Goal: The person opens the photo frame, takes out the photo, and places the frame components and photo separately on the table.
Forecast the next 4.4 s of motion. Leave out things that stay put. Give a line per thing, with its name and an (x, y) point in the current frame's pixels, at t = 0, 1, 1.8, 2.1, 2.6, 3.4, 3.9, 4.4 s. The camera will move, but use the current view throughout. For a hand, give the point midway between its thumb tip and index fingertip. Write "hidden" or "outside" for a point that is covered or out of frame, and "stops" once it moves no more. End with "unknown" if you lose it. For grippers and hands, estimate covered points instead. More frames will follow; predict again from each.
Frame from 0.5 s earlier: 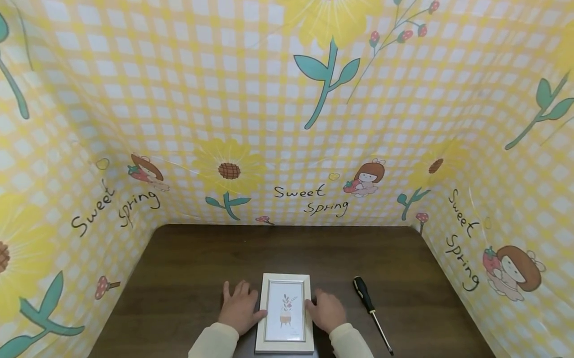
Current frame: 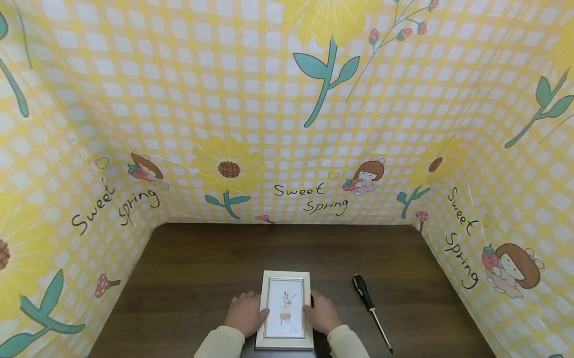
white photo frame: (285, 309) (286, 298) (286, 295) (286, 294) (286, 292) (286, 287) stops
left hand: (255, 305) (257, 298) (255, 296) (256, 295) (255, 293) (255, 290) stops
right hand: (297, 297) (299, 290) (298, 286) (298, 285) (298, 285) stops

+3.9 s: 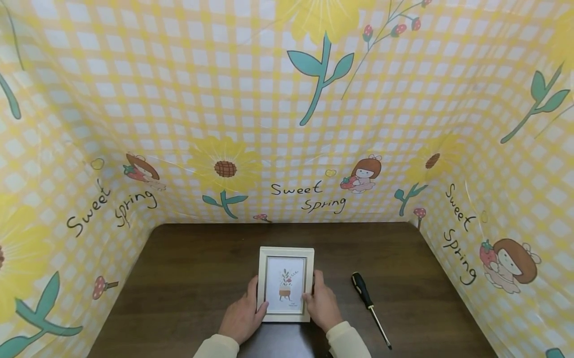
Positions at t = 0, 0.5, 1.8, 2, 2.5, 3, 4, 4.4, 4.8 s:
left hand: (254, 288) (254, 287) (253, 287) (253, 287) (251, 287) (251, 287) (261, 288) (268, 292) (272, 295)
right hand: (298, 281) (298, 280) (298, 280) (298, 281) (297, 282) (295, 283) (278, 297) (272, 303) (271, 306)

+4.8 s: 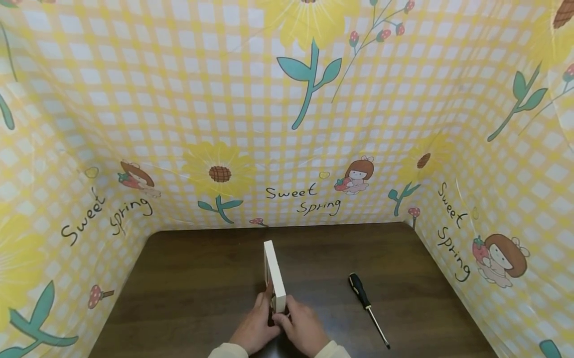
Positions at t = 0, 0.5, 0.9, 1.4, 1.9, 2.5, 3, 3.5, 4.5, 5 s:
white photo frame: (274, 279) (278, 280) (281, 281) (281, 280) (286, 284) (287, 287) (281, 284) (281, 283) (283, 277) (286, 278)
left hand: (269, 298) (272, 309) (268, 307) (262, 300) (262, 301) (258, 299) (250, 290) stops
right hand: (268, 309) (263, 309) (274, 302) (293, 282) (296, 274) (296, 280) stops

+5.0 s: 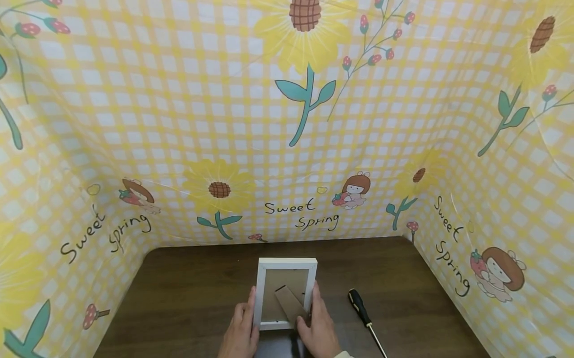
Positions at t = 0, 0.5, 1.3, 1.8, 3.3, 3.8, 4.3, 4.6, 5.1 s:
white photo frame: (285, 293) (281, 293) (277, 292) (276, 295) (280, 318) stops
left hand: (248, 304) (247, 305) (245, 311) (248, 317) unknown
right hand: (298, 295) (300, 298) (296, 306) (297, 306) (293, 338) (294, 338) (293, 338) (292, 335) (291, 333)

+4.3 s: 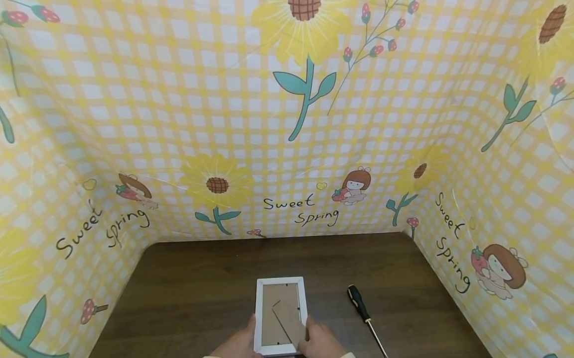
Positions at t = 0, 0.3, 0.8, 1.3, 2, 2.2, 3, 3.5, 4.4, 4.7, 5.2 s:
black and yellow screwdriver: (366, 316) (366, 316) (366, 316) (366, 316) (366, 316) (366, 316) (359, 318) (354, 319) (327, 300) (309, 297) (293, 296)
left hand: (251, 332) (249, 332) (247, 330) (254, 312) stops
right hand: (291, 333) (291, 330) (289, 329) (291, 324) (291, 323) (289, 325) (333, 282) (336, 286) (319, 265) (307, 263) (292, 261)

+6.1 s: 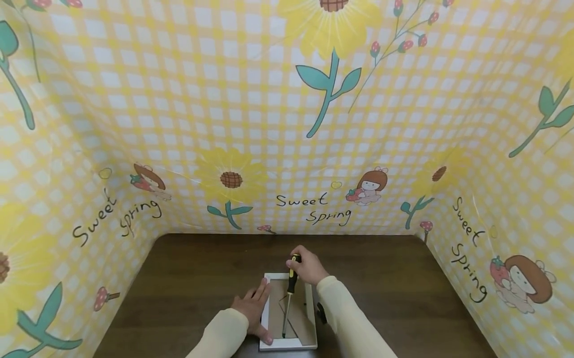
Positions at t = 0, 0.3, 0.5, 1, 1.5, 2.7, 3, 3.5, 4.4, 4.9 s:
right hand: (280, 258) (274, 257) (271, 256) (272, 255) (272, 255) (273, 262) (271, 261) (270, 266) (276, 257) (274, 263)

